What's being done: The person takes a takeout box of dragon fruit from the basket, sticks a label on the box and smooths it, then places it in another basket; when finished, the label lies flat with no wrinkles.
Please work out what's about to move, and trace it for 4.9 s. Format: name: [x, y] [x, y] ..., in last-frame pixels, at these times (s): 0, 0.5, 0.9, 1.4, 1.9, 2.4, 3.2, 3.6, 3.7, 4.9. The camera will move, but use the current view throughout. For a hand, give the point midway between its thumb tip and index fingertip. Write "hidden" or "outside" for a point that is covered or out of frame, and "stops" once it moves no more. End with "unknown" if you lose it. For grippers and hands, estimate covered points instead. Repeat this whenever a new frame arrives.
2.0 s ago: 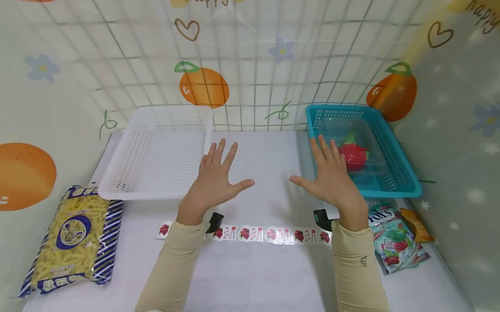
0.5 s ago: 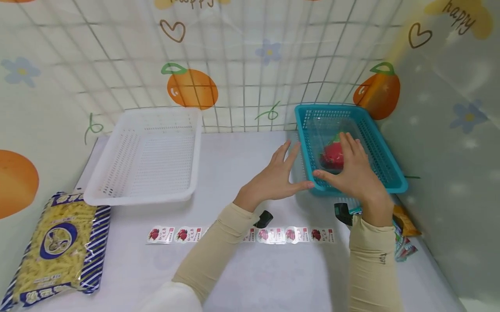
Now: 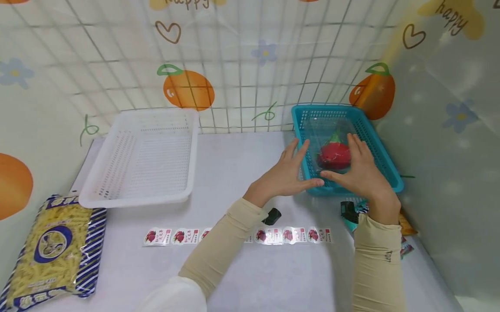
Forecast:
left hand: [313, 160] [322, 159] [333, 158] [339, 157] [338, 155] [335, 152] [333, 154] stops
right hand: [333, 153] [341, 150] [347, 149] stops

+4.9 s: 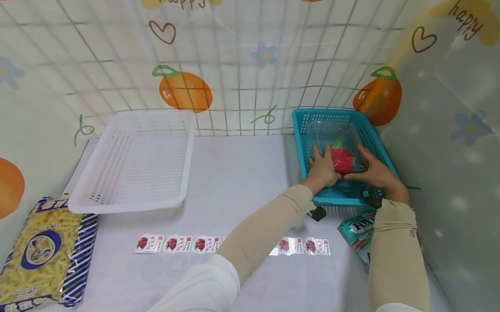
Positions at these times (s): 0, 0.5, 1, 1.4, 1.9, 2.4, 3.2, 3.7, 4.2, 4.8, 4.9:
clear plastic box with dragon fruit: [337, 149] [337, 149] [338, 145] [339, 143] [340, 142] [336, 139] [332, 135] [327, 133] [312, 136] [296, 136] [294, 136]
left hand: [332, 158] [332, 158] [334, 156] [334, 154] [334, 151] [330, 149] [325, 143] [319, 141] [302, 145] [287, 146] [284, 146]

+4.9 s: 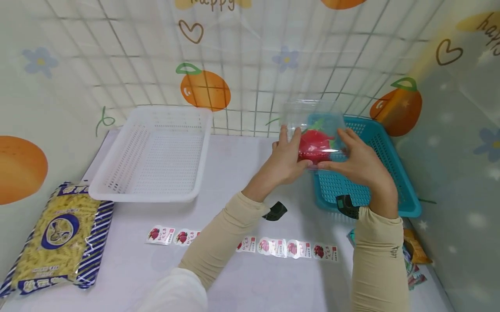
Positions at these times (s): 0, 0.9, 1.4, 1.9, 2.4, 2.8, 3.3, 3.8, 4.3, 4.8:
clear plastic box with dragon fruit: [313, 135] [287, 136] [274, 140] [268, 141] [265, 145] [264, 147] [263, 150] [262, 154] stops
left hand: [303, 145] [276, 147] [262, 151] [255, 153] [252, 156] [251, 158] [250, 161] [251, 164] stops
right hand: [325, 145] [299, 146] [286, 149] [279, 152] [276, 155] [274, 157] [273, 160] [273, 164] unknown

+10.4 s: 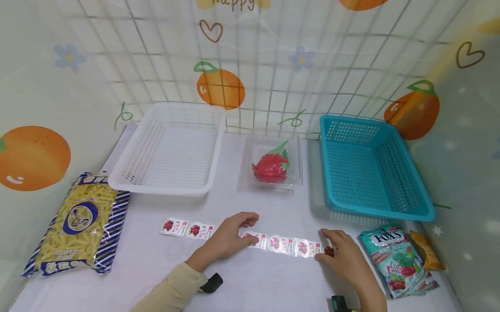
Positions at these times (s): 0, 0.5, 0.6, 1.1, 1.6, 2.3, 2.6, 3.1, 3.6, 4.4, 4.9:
strip of dragon fruit labels: [255, 240] [256, 241] [256, 241] [256, 240] [257, 240] [258, 242] [258, 241] [256, 232] [253, 227] [247, 226] [245, 228]
single dragon fruit label: hidden hidden hidden hidden hidden [337, 266] [331, 265] [301, 235] [281, 214] [274, 200] [273, 201]
left hand: [257, 228] [256, 228] [256, 227] [256, 228] [256, 227] [254, 225] [254, 225] [253, 223] [253, 221] [248, 199] [261, 181]
right hand: [317, 242] [319, 248] [319, 248] [319, 249] [319, 255] [321, 254] [320, 251] [299, 220] [281, 199] [276, 189] [274, 190]

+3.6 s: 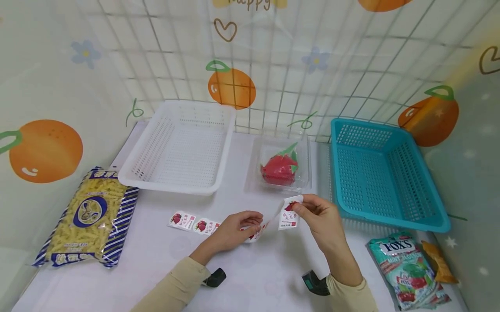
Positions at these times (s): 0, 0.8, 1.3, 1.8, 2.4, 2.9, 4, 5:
strip of dragon fruit labels: [260, 229] [255, 228] [253, 230] [250, 236] [250, 239] [258, 242] [256, 231] [263, 230]
single dragon fruit label: [289, 218] [283, 203] [282, 204] [280, 199] [278, 200] [287, 206] [292, 206] [293, 202]
left hand: [260, 222] [255, 201] [270, 183] [275, 186] [276, 188] [279, 197] [280, 202] [287, 217]
right hand: [290, 202] [285, 192] [283, 193] [285, 191] [281, 191] [289, 193] [296, 193] [298, 188]

